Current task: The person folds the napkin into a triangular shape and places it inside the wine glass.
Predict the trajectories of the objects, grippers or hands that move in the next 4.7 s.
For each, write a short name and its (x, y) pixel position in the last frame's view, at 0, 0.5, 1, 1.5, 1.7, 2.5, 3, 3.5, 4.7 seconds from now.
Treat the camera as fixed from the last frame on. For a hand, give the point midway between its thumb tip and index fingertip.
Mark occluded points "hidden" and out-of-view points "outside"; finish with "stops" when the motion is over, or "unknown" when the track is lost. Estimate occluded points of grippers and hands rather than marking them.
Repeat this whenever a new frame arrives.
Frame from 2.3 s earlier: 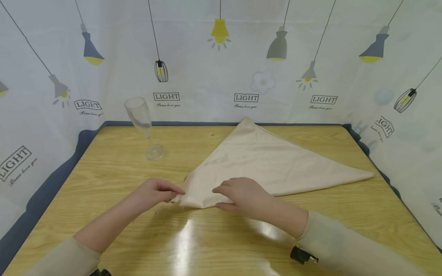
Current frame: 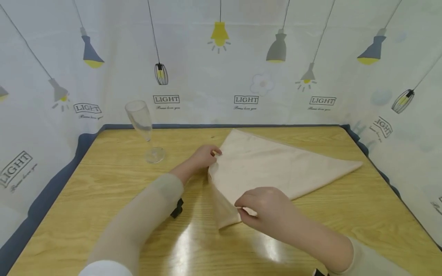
pale pink cloth napkin: (262, 169) (251, 168) (252, 169) (247, 171) (246, 173) (255, 175) (261, 173) (268, 168) (280, 179)
left hand: (218, 155) (205, 162) (218, 146) (213, 152) (209, 156) (197, 170) (198, 165) (195, 164) (215, 208)
right hand: (239, 205) (258, 189) (254, 204) (270, 198) (280, 191) (319, 170) (340, 170) (362, 144) (371, 118)

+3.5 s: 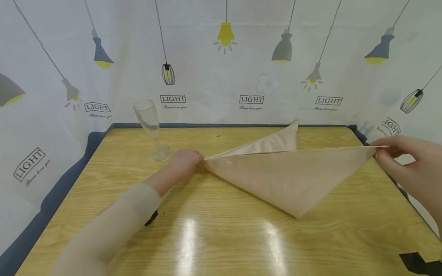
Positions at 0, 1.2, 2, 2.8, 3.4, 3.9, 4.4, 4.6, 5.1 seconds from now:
pale pink cloth napkin: (273, 167) (285, 178) (301, 183) (301, 188) (301, 191) (303, 191) (302, 182) (293, 175) (270, 167)
left hand: (200, 162) (220, 207) (259, 215) (268, 173) (251, 153) (249, 152) (230, 156) (222, 158) (207, 157)
right hand: (369, 144) (378, 118) (414, 105) (408, 109) (408, 109) (406, 113) (394, 111) (388, 112) (366, 125)

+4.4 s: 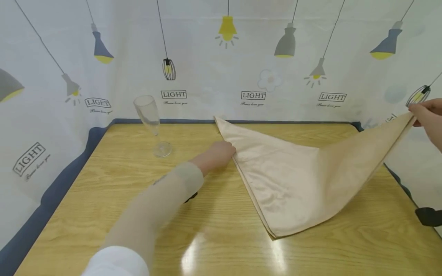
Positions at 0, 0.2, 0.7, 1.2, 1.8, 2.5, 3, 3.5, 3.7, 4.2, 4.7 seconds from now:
pale pink cloth napkin: (304, 180) (295, 172) (271, 164) (264, 166) (259, 167) (256, 165) (257, 166) (259, 165) (259, 165) (258, 165) (263, 166)
left hand: (231, 153) (223, 155) (208, 154) (201, 152) (208, 166) (226, 196) (229, 206) (232, 201) (232, 201) (231, 198) (236, 197)
right hand: (400, 108) (394, 110) (370, 122) (354, 137) (344, 141) (317, 149) (278, 191) (255, 222) (255, 224) (257, 220) (275, 224)

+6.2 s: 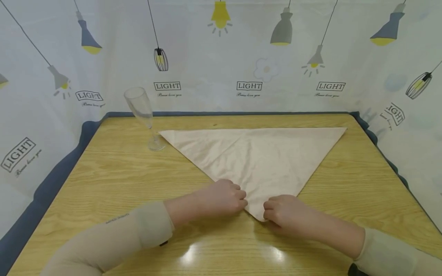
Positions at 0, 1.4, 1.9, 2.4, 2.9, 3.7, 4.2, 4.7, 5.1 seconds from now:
left hand: (238, 201) (256, 200) (258, 200) (259, 203) (260, 214) (260, 207) (254, 218) (254, 214) (255, 208)
right hand: (267, 217) (263, 201) (263, 200) (264, 205) (263, 216) (262, 208) (261, 211) (265, 216) (264, 207)

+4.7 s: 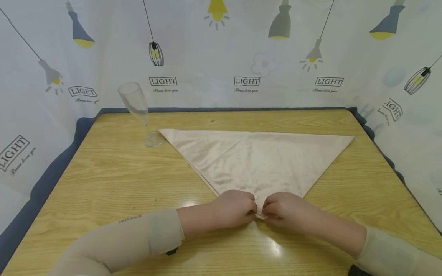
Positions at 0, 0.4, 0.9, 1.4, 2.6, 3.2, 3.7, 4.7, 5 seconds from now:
left hand: (252, 211) (252, 204) (252, 201) (247, 205) (244, 201) (239, 200) (242, 197) (234, 197) (233, 197)
right hand: (262, 213) (262, 204) (258, 201) (260, 201) (262, 202) (267, 203) (269, 203) (272, 202) (273, 198)

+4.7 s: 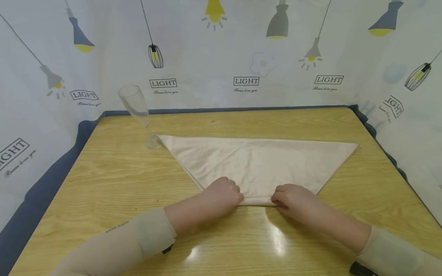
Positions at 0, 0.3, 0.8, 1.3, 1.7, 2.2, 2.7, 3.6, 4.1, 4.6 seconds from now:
left hand: (234, 197) (233, 197) (236, 191) (229, 195) (230, 192) (232, 189) (228, 190) (230, 184) (227, 186) (221, 187)
right hand: (273, 202) (274, 197) (273, 192) (274, 194) (277, 191) (274, 188) (279, 189) (279, 183) (282, 186) (284, 186)

